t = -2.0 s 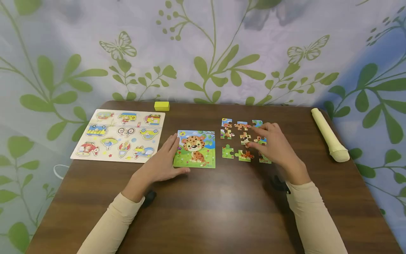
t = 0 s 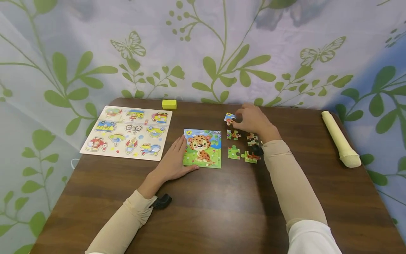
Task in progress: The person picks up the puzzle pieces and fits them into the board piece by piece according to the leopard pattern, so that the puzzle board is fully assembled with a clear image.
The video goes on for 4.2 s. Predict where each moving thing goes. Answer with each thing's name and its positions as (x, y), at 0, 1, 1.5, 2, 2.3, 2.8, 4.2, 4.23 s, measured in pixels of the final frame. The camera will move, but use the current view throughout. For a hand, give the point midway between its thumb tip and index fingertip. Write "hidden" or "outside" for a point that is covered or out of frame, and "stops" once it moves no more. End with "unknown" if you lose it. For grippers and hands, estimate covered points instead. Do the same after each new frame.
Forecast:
blue corner jigsaw piece with yellow logo: (230, 119) (190, 135) stops
right hand: (238, 122) (198, 139) (199, 139) (198, 138) (198, 139) (198, 139) (256, 128) (256, 129)

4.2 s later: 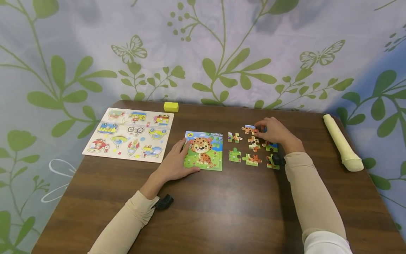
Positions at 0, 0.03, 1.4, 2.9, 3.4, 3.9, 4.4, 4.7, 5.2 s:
jigsaw piece with sky and leopard forehead: (250, 130) (250, 130) (203, 137) stops
blue corner jigsaw piece with green leaves: (266, 129) (266, 129) (266, 129) (266, 129) (266, 129) (267, 129) (267, 129) (259, 127) (220, 138)
right hand: (257, 131) (257, 131) (211, 141) (206, 145) (232, 131) (274, 127) (274, 130) (266, 129) (226, 140)

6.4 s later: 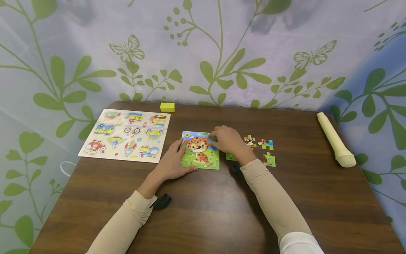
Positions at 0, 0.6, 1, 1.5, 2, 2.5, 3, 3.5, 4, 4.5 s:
green edge jigsaw piece with leopard cheek: (231, 137) (231, 137) (231, 137) (231, 136) (232, 137) (224, 137) (192, 147) stops
right hand: (211, 142) (230, 135) (241, 137) (237, 140) (239, 139) (229, 140) (199, 149) (196, 150) stops

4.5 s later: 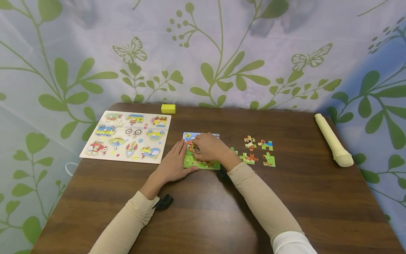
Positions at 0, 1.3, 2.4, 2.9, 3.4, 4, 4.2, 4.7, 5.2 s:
jigsaw piece with leopard face: (250, 143) (250, 143) (251, 143) (250, 142) (249, 141) (244, 140) (228, 141) (203, 149) (202, 149)
right hand: (198, 152) (199, 151) (257, 147) (257, 145) (257, 146) (252, 144) (236, 145) (209, 152) (205, 149)

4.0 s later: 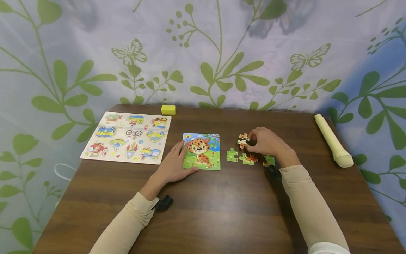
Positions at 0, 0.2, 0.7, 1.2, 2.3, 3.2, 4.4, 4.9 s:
jigsaw piece with leopard face: (244, 140) (228, 141) (203, 149) stops
blue and green edge jigsaw piece: (266, 145) (266, 145) (266, 145) (266, 145) (266, 145) (266, 145) (264, 144) (254, 139)
right hand: (251, 144) (236, 145) (209, 152) (205, 150) (203, 151) (218, 144) (274, 149) (263, 143)

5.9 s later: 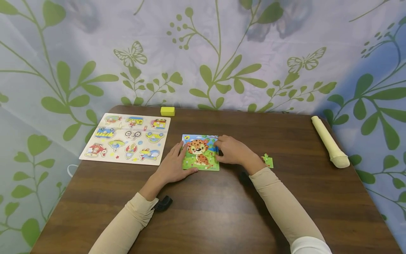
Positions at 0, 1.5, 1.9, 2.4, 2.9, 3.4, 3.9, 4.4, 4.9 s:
right hand: (219, 153) (214, 154) (216, 154) (215, 155) (211, 154) (212, 156) (211, 156) (216, 155) (240, 158)

